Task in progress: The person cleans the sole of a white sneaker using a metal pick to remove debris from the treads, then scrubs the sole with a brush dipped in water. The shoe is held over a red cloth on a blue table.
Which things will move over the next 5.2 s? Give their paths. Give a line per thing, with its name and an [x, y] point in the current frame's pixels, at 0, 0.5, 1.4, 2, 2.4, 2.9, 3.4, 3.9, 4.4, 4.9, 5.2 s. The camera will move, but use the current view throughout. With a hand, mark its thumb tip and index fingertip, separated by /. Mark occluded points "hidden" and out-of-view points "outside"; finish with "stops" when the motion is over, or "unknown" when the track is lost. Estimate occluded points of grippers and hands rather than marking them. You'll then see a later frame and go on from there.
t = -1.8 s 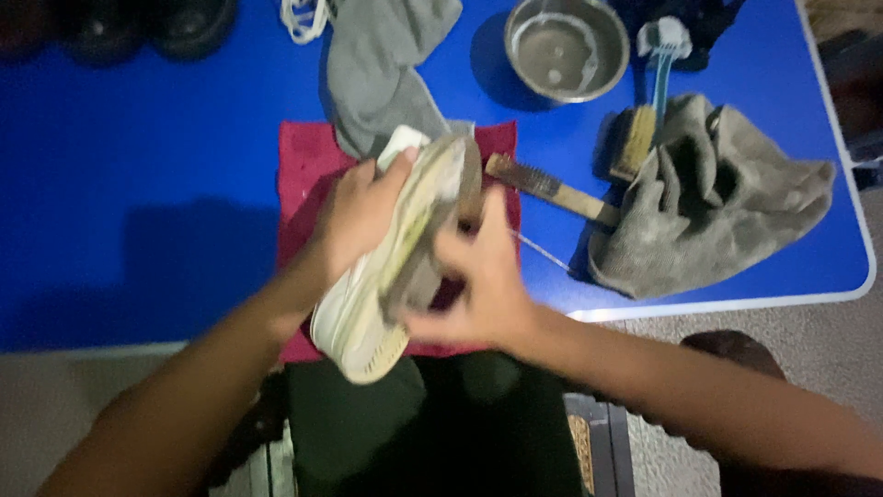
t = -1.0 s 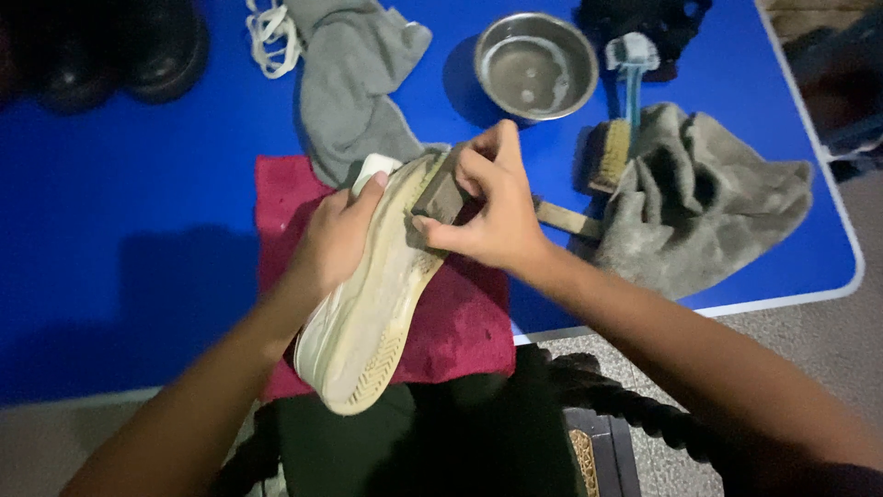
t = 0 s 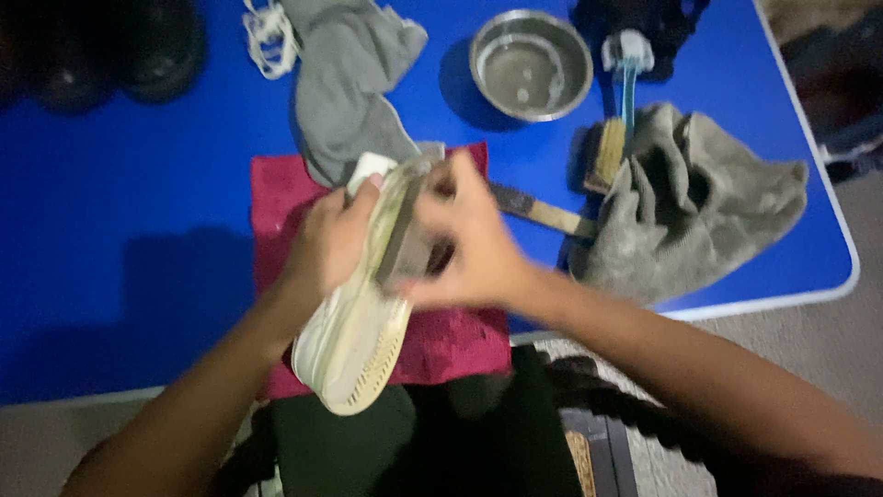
white sneaker: [362, 287] [362, 297] [378, 284] [376, 299] [375, 301] [368, 301] [374, 303] [375, 306] [373, 303] [365, 309] [365, 298]
wooden block scrub brush: [410, 235] [413, 227] [454, 153] [457, 172] [451, 181] [448, 181] [448, 170] [453, 169] [444, 190] [427, 244] [421, 244]
left hand: [375, 177]/[363, 211] [381, 185]/[365, 216] [384, 183]/[368, 218] [392, 196]/[373, 223] [387, 189]/[376, 219] [389, 197]/[373, 224] [395, 201]/[370, 223] [403, 196]/[364, 216] [397, 207]/[368, 226] [396, 206]/[368, 235] [387, 201]/[363, 232]
right hand: [388, 279]/[444, 221] [408, 251]/[444, 188] [432, 191]/[447, 142] [445, 192]/[468, 137] [437, 198]/[464, 148] [427, 224]/[440, 164] [425, 209]/[432, 155] [433, 203]/[437, 154] [427, 229]/[430, 170] [410, 279]/[410, 202] [409, 298]/[416, 220]

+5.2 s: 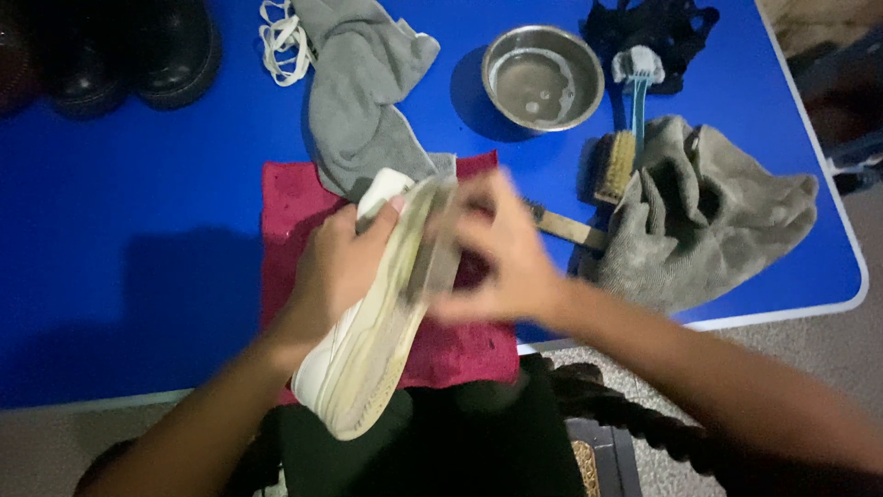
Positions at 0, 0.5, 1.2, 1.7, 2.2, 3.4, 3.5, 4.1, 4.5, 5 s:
white sneaker: [373, 304] [371, 306] [377, 298] [371, 301] [364, 306] [363, 299] [359, 300] [375, 291] [381, 287] [371, 284]
wooden block scrub brush: [433, 251] [434, 244] [456, 205] [455, 206] [419, 284] [393, 327] [408, 267] [451, 204] [478, 154] [416, 253]
left hand: [397, 208]/[371, 238] [393, 198]/[373, 225] [392, 198]/[374, 227] [389, 196]/[376, 226] [396, 194]/[383, 233] [388, 198]/[376, 228] [384, 197]/[375, 229] [384, 189]/[377, 222] [384, 187]/[375, 221] [373, 179]/[368, 212]
right hand: [420, 306]/[428, 228] [419, 270]/[444, 203] [429, 250]/[463, 191] [440, 232]/[466, 179] [419, 301]/[447, 235] [385, 368]/[384, 276] [385, 339]/[401, 260] [426, 237]/[469, 183] [442, 212]/[493, 171] [401, 303]/[448, 249]

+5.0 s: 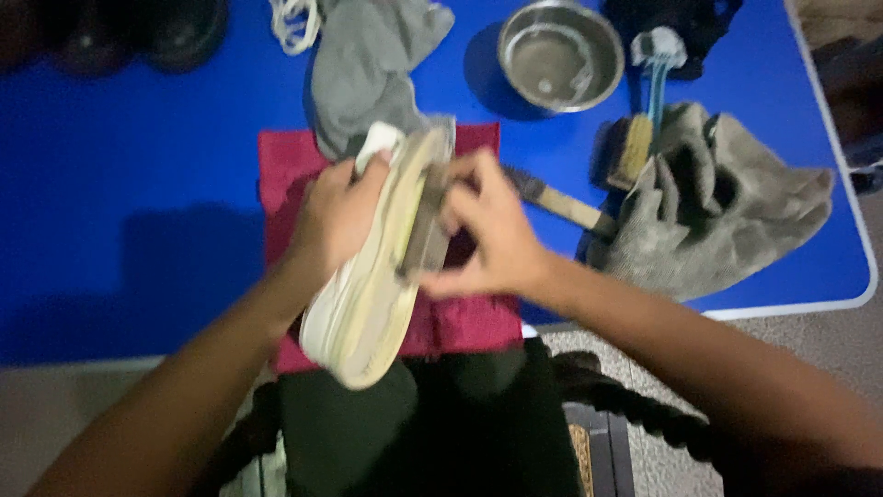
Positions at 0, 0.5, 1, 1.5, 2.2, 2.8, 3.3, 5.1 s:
white sneaker: [377, 257] [383, 275] [380, 269] [374, 278] [375, 277] [384, 273] [387, 269] [380, 273]
wooden block scrub brush: [426, 225] [497, 133] [474, 162] [461, 186] [442, 205] [583, 38] [561, 46] hidden
left hand: [383, 148]/[376, 183] [412, 172]/[396, 203] [398, 165]/[398, 200] [396, 172]/[395, 210] [391, 170]/[394, 206] [395, 197]/[396, 184] [396, 192]/[399, 180] [395, 182]/[393, 183]
right hand: [408, 275]/[459, 222] [476, 158]/[533, 137] [450, 200]/[505, 161] [450, 205]/[512, 168] [448, 222]/[497, 188] [547, 70]/[617, 4] [533, 59]/outside unknown

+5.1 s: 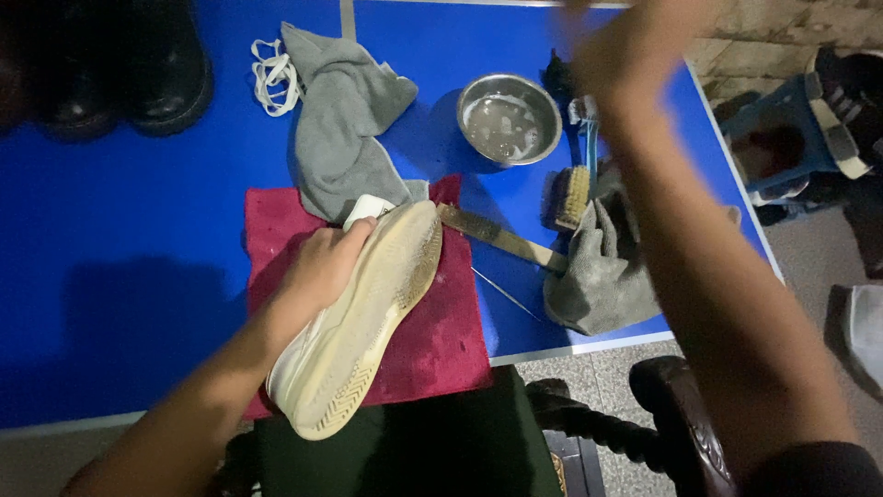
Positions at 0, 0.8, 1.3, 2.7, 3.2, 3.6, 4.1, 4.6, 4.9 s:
white sneaker: [362, 315] [361, 322] [357, 308] [340, 342] [339, 338] [334, 341] [334, 347] [332, 345] [345, 341]
wooden block scrub brush: hidden [438, 228] [441, 210] [428, 248] [412, 260] [401, 273] [391, 295] [400, 284] [428, 262]
left hand: [373, 232]/[371, 232] [377, 221]/[371, 256] [378, 226]/[374, 266] [365, 239]/[355, 283] stops

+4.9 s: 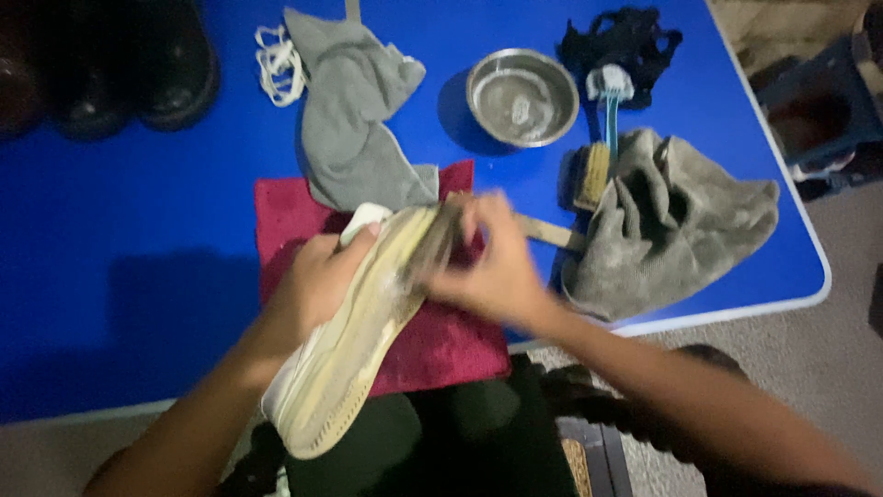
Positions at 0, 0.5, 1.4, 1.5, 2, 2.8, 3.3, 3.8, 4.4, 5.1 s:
wooden block scrub brush: [432, 246] [419, 248] [378, 310] [378, 319] [397, 286] [360, 361] [392, 295] [416, 274] [397, 294] [426, 235]
right hand: [420, 281]/[471, 244] [402, 292]/[453, 255] [367, 345]/[413, 296] [370, 369]/[406, 319] [387, 334]/[439, 287] [380, 334]/[412, 271] [383, 332]/[431, 280] [389, 321]/[439, 273] [397, 308]/[452, 249] [402, 272]/[456, 229]

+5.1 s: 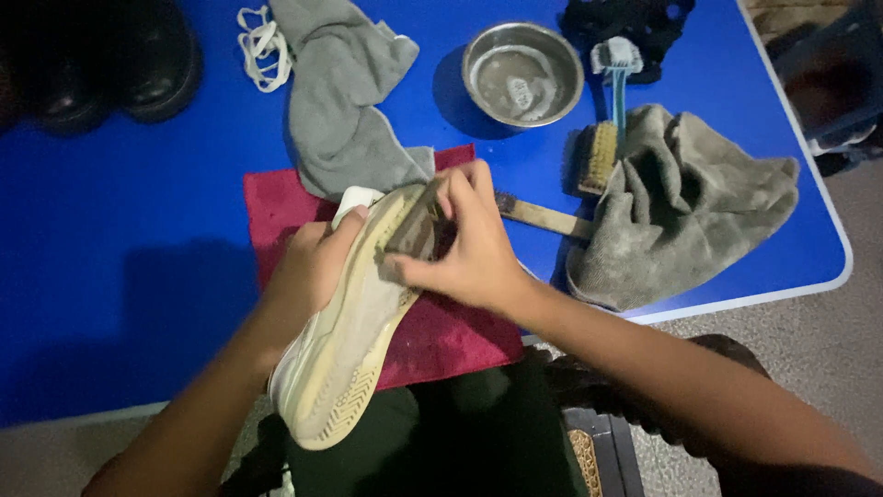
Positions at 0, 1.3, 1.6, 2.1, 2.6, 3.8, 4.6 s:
white sneaker: [345, 315] [348, 313] [330, 316] [320, 314] [347, 315] [349, 319] [370, 333]
wooden block scrub brush: [417, 224] [466, 271] [467, 275] [475, 219] [455, 211] [434, 229] [468, 180]
left hand: [360, 210]/[356, 254] [359, 214]/[348, 252] [347, 204]/[348, 256] [338, 218]/[330, 268] [371, 207]/[355, 255] [361, 214]/[350, 253] [406, 236]/[374, 256]
right hand: [391, 265]/[447, 217] [496, 289]/[473, 204] [478, 328]/[443, 217] [482, 264]/[489, 183] [451, 250]/[475, 180] [405, 272]/[463, 225] [454, 228]/[484, 170]

